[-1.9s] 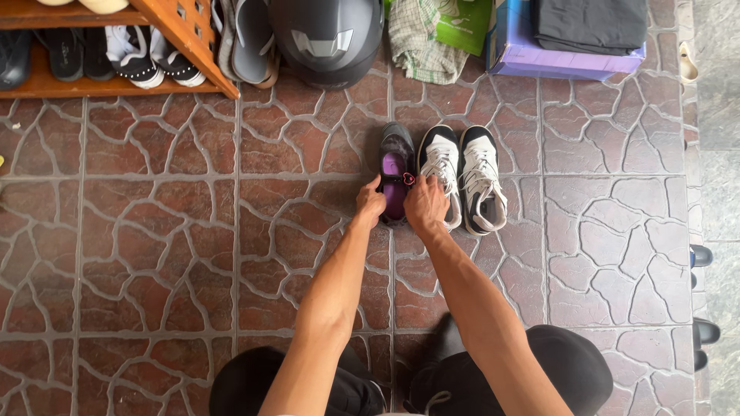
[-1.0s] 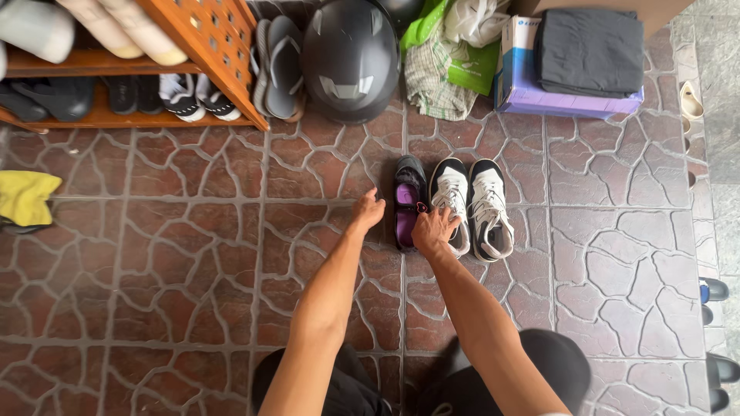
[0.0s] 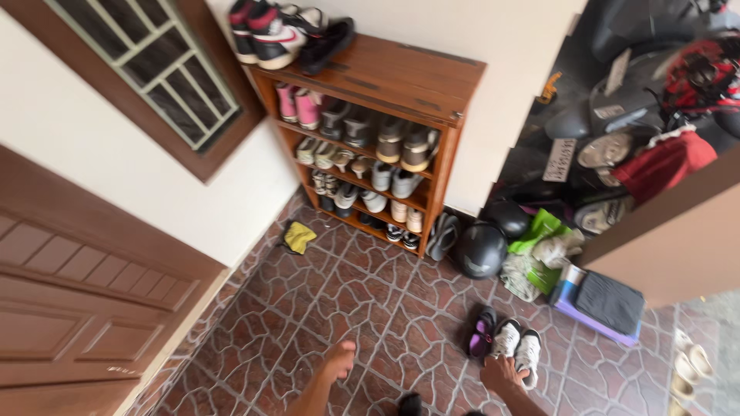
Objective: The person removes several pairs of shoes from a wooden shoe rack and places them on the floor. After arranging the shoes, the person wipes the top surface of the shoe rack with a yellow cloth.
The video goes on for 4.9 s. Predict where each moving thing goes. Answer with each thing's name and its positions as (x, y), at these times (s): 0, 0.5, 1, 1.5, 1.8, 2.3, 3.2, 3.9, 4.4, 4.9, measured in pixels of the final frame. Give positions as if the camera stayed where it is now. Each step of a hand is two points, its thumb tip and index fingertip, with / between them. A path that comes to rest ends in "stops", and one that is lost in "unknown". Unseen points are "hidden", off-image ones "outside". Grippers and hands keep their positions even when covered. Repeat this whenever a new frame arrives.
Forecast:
left hand: (357, 344)/(361, 336) (327, 269)/(332, 262) (276, 176)/(280, 173) (282, 79)/(287, 78) (310, 51)/(310, 47) (317, 55)/(314, 49) (307, 48)/(311, 44) (313, 52)/(314, 48) (310, 50)/(315, 43) (313, 63)/(323, 56)
right hand: (480, 367)/(481, 359) (400, 293)/(401, 286) (343, 164)/(339, 162) (331, 68)/(333, 72) (335, 55)/(339, 60) (319, 42)/(333, 64) (330, 56)/(333, 70) (330, 61)/(334, 68) (329, 61)/(331, 70) (333, 73)/(334, 81)

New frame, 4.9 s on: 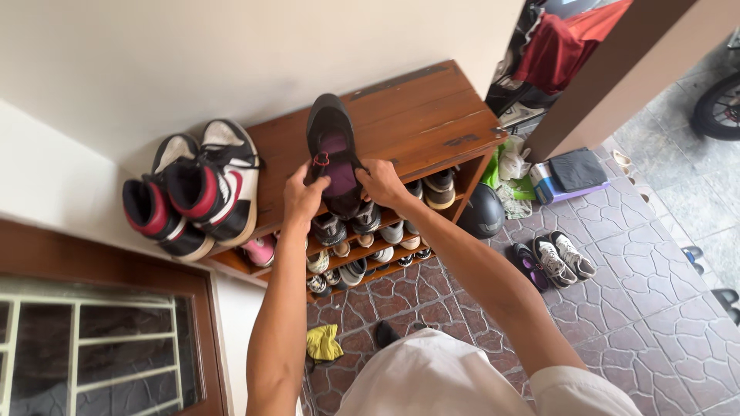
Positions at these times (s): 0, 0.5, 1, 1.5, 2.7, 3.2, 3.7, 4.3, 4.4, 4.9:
black Mary Jane shoe with purple insole: (334, 156) (422, 166) (500, 181) (552, 202) (609, 191) (622, 195) (662, 222) (654, 246) (648, 246) (590, 250)
left hand: (328, 179)/(316, 159) (421, 182)/(409, 162) (497, 205)/(477, 170) (548, 226)/(518, 192) (618, 207)/(605, 191) (630, 214)/(604, 195) (669, 239)/(647, 222) (655, 264)/(626, 248) (650, 269)/(616, 255) (592, 269)/(577, 258)
right hand: (358, 170)/(362, 178) (446, 182)/(443, 187) (526, 202)/(527, 206) (580, 220)/(581, 225) (621, 210)/(619, 207) (642, 213)/(640, 211) (681, 229)/(676, 225) (676, 255)/(663, 242) (672, 256)/(658, 241) (608, 258)/(599, 249)

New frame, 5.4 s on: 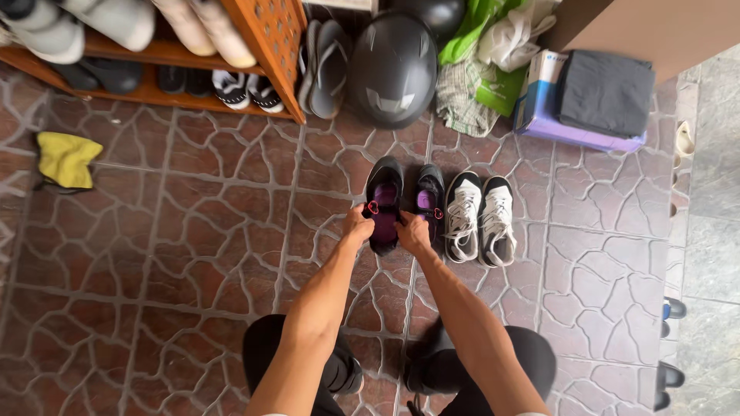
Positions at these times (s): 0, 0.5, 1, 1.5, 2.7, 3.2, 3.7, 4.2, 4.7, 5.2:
black Mary Jane shoe with purple insole: (384, 205) (386, 200) (390, 198) (396, 196) (379, 212) stops
left hand: (369, 220)/(366, 202) (373, 209)/(367, 193) (378, 214)/(373, 195) (388, 213)/(379, 193) (343, 283)/(323, 250) outside/(12, 409) outside outside unknown
right hand: (394, 220)/(401, 208) (393, 216)/(396, 209) (406, 215)/(417, 211) (400, 217)/(415, 209) (398, 285)/(422, 287) (304, 402)/(333, 387) outside outside unknown

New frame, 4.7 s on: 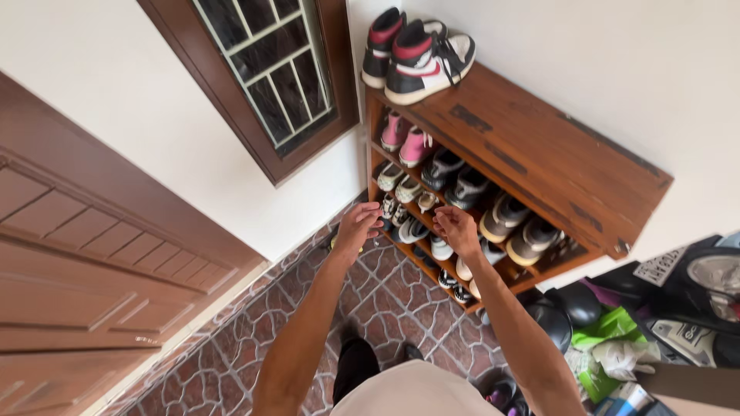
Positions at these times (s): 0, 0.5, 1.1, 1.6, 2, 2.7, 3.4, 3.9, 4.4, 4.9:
black, white and red high-top sneaker: (427, 64) (427, 64) (420, 83) (425, 91) (426, 91) (434, 101) (424, 109) (401, 143) (398, 256) (380, 391)
left hand: (374, 210)/(378, 204) (365, 114)/(369, 109) (391, 92)/(386, 72) (393, 81)/(395, 88) (405, 58)/(410, 79) (424, 73)/(419, 83) (386, 113)/(397, 98) (366, 155)/(383, 135) (357, 301)/(377, 264) outside/(359, 407)
right hand: (440, 213)/(437, 210) (425, 125)/(423, 126) (432, 101)/(435, 105) (437, 95)/(434, 99) (439, 85)/(431, 96) (449, 89)/(444, 105) (399, 130)/(424, 126) (373, 173)/(402, 163) (367, 317)/(399, 293) outside

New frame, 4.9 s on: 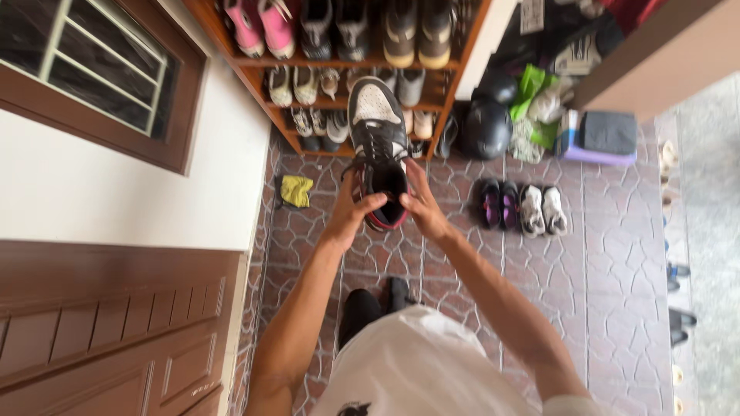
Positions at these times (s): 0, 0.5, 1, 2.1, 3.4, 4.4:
black, white and red high-top sneaker: (379, 153) (395, 216) (492, 307) (675, 249) (566, 250) (581, 256)
left hand: (381, 197)/(370, 163) (400, 263)/(381, 220) (499, 357)/(471, 301) (683, 291)/(658, 258) (567, 271)/(552, 256) (563, 263)/(542, 255)
right hand: (402, 200)/(406, 161) (418, 257)/(413, 213) (510, 342)/(497, 288) (690, 286)/(665, 251) (572, 269)/(564, 256) (578, 274)/(577, 266)

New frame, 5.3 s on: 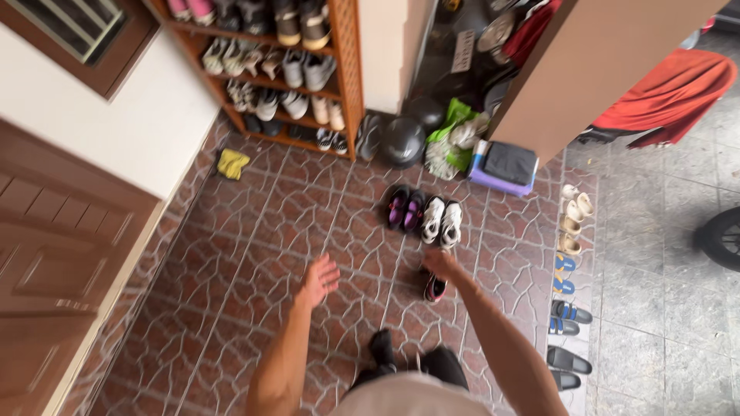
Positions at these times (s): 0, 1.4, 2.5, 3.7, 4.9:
left hand: (326, 251)/(332, 253) (190, 197)/(199, 202) (105, 3)/(110, 5) outside outside
right hand: (420, 267)/(413, 261) (257, 139)/(258, 141) outside outside outside

